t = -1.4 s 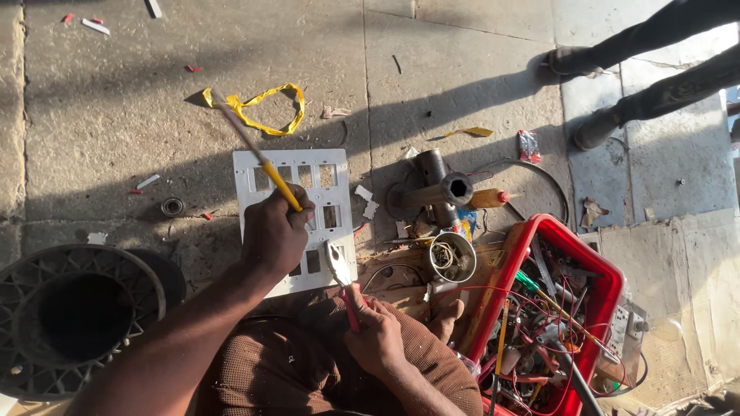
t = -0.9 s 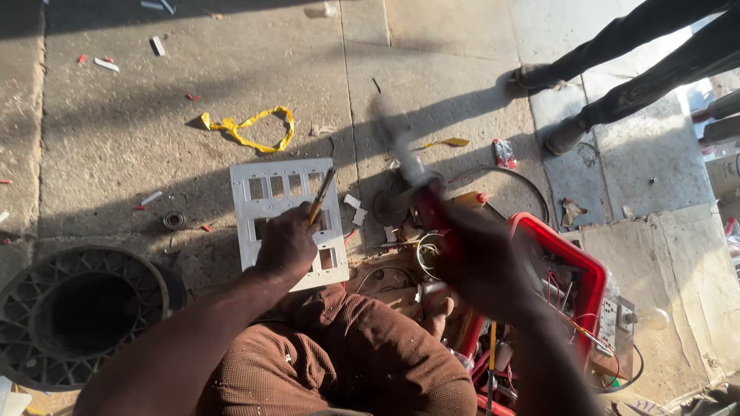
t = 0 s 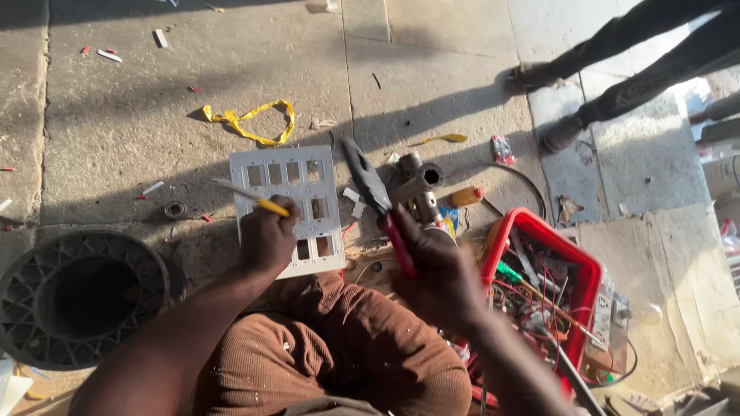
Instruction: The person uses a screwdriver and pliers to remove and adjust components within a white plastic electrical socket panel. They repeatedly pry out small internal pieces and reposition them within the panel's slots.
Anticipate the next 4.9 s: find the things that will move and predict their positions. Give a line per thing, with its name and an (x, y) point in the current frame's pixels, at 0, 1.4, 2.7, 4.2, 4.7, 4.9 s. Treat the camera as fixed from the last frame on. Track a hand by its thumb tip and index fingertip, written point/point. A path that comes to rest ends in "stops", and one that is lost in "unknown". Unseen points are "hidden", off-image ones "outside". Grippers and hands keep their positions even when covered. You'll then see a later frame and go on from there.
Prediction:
yellow-handled screwdriver: (261, 202) (279, 161) (276, 196) (196, 179) (281, 200) (290, 194)
red-handled pliers: (384, 210) (334, 265) (406, 179) (324, 262) (343, 242) (389, 198)
left hand: (297, 205)/(299, 204) (310, 192)/(310, 184) (299, 202)/(304, 200) (242, 189)/(236, 176) (294, 207)/(298, 203) (304, 203)/(307, 200)
right hand: (406, 273)/(402, 211) (343, 310)/(342, 257) (426, 260)/(430, 187) (331, 304)/(331, 256) (352, 283)/(341, 248) (428, 265)/(411, 202)

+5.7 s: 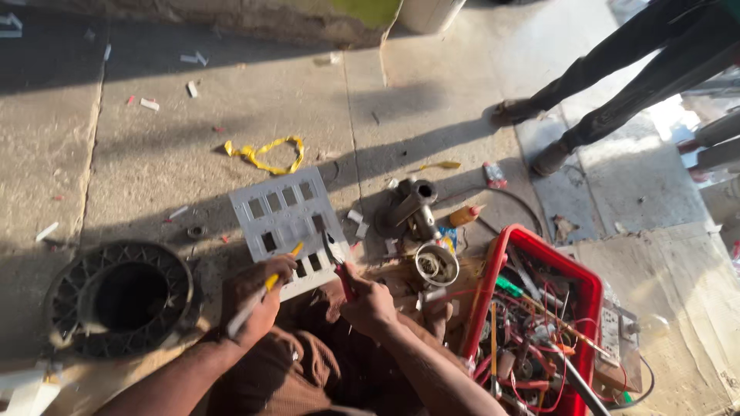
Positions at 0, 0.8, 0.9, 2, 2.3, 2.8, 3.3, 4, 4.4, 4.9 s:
yellow-handled screwdriver: (266, 287) (216, 204) (217, 203) (319, 213) (322, 209) (273, 260) (173, 200) (217, 205) (284, 205) (316, 204)
red-handled pliers: (340, 268) (332, 279) (332, 280) (405, 190) (462, 174) (355, 257) (332, 277) (331, 276) (371, 236) (361, 192)
left hand: (287, 264)/(296, 261) (256, 205)/(250, 196) (258, 204)/(251, 195) (322, 218)/(323, 210) (321, 217)/(326, 211) (282, 254)/(299, 244) (232, 190)/(229, 180) (261, 204)/(256, 196) (298, 207)/(302, 203) (315, 210)/(320, 205)
right hand: (347, 302)/(341, 268) (342, 319)/(337, 273) (342, 318)/(337, 272) (429, 258)/(420, 187) (419, 239)/(449, 126) (363, 296)/(355, 264) (340, 318)/(336, 270) (341, 317)/(338, 269) (390, 255)/(376, 249) (412, 247)/(380, 201)

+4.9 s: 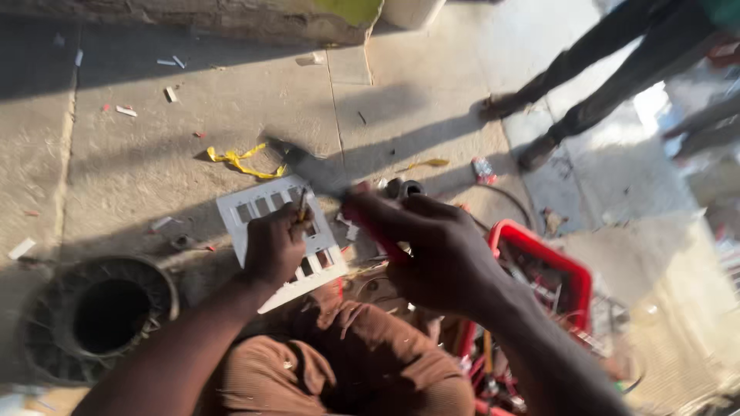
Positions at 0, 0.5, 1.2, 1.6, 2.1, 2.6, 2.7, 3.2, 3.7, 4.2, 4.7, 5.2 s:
yellow-handled screwdriver: (303, 209) (307, 200) (312, 315) (155, 226) (192, 229) (257, 216) (286, 212) (304, 195) (309, 196) (303, 321) (182, 198) (213, 206)
red-handled pliers: (347, 199) (351, 192) (330, 278) (327, 280) (327, 281) (329, 279) (340, 263) (438, 212) (509, 138) (337, 272) (324, 283) (324, 282)
left hand: (302, 216)/(307, 211) (314, 204)/(317, 200) (309, 284)/(319, 291) (218, 216)/(220, 210) (238, 223)/(235, 213) (279, 211)/(281, 204) (298, 209)/(301, 204) (303, 204)/(310, 201) (300, 208)/(312, 201) (307, 289)/(326, 292) (227, 190)/(227, 181) (252, 204)/(254, 196)
right hand: (401, 252)/(366, 208) (397, 233)/(370, 164) (339, 318)/(333, 277) (340, 319)/(334, 274) (340, 318)/(327, 274) (345, 311)/(333, 274) (348, 299)/(337, 257) (401, 222)/(374, 206) (393, 214)/(375, 166) (352, 305)/(338, 268) (340, 317)/(325, 276) (343, 317)/(330, 281)

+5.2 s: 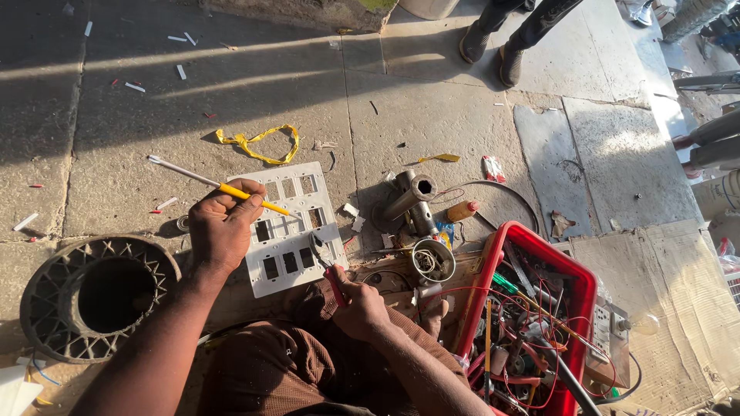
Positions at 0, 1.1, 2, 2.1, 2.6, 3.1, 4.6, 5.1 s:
yellow-handled screwdriver: (224, 188) (316, 194) (195, 173) (183, 170) (223, 171) (197, 150) (314, 188) (315, 187)
red-handled pliers: (328, 272) (398, 183) (322, 273) (321, 274) (327, 264) (326, 268) (362, 190) (394, 175)
left hand: (264, 189)/(266, 180) (316, 194)/(324, 194) (225, 168)/(217, 153) (218, 161)/(207, 143) (251, 170)/(249, 164) (229, 155)/(228, 149) (314, 186)/(317, 180) (319, 189)/(322, 178)
right hand: (345, 308)/(334, 271) (415, 254)/(403, 178) (332, 311)/(324, 282) (332, 312)/(324, 278) (335, 307)/(333, 260) (335, 305)/(331, 260) (418, 250)/(391, 196) (432, 253)/(418, 189)

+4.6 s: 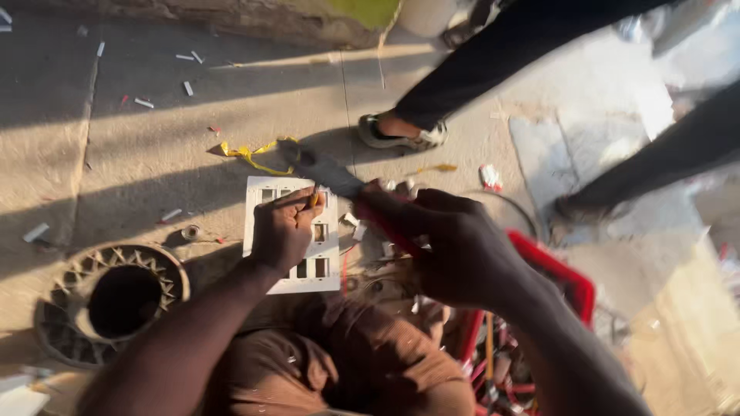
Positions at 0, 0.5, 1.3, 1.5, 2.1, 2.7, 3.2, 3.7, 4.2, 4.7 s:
yellow-handled screwdriver: (314, 199) (315, 197) (190, 193) (183, 183) (227, 196) (248, 199) (312, 189) (333, 189) (343, 197) (339, 193)
red-handled pliers: (361, 199) (390, 184) (326, 283) (325, 284) (325, 284) (326, 282) (388, 195) (380, 156) (392, 155) (438, 142)
left hand: (315, 197)/(317, 191) (320, 200)/(322, 189) (229, 199)/(232, 190) (214, 180)/(211, 170) (259, 192)/(256, 184) (277, 197)/(277, 187) (318, 193)/(323, 190) (331, 196)/(335, 190) (337, 203)/(344, 188) (330, 200)/(340, 185)
right hand: (416, 256)/(388, 204) (430, 259)/(415, 197) (336, 318)/(335, 280) (338, 320)/(331, 288) (339, 317)/(329, 292) (344, 319)/(332, 290) (416, 247)/(407, 211) (408, 214)/(393, 167) (421, 217)/(412, 182) (444, 226)/(462, 151)

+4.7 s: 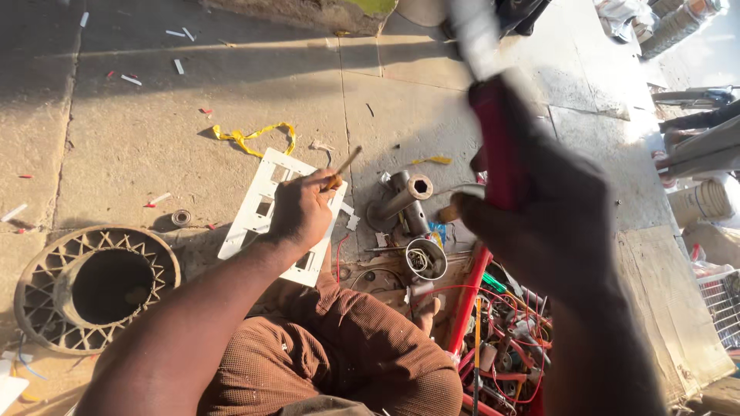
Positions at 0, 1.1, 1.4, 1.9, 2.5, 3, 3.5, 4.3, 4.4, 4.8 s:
yellow-handled screwdriver: (339, 174) (269, 189) (224, 135) (168, 101) (250, 182) (289, 190) (286, 177) (296, 197) (311, 212) (315, 225)
red-handled pliers: (490, 98) (362, 356) (362, 356) (362, 356) (362, 356) (362, 356) (362, 356) (362, 356) (362, 356) (366, 366)
white plastic socket panel: (284, 217) (286, 217) (283, 218) (285, 219) (286, 219) (287, 224) (296, 227) (293, 233) stops
left hand: (328, 182)/(340, 165) (287, 184)/(290, 176) (257, 144)/(256, 139) (216, 128)/(209, 119) (266, 191)/(273, 185) (293, 196)/(300, 192) (293, 181)/(300, 178) (296, 205)/(309, 197) (298, 213)/(317, 202) (304, 229)/(322, 218)
right hand: (462, 213)/(492, 124) (297, 248)/(330, 231) (302, 247)/(326, 229) (305, 250)/(325, 232) (301, 251)/(330, 227) (304, 251)/(329, 232) (325, 237)/(330, 228) (316, 240)/(327, 227) (314, 242)/(332, 220) (329, 336)/(340, 329)

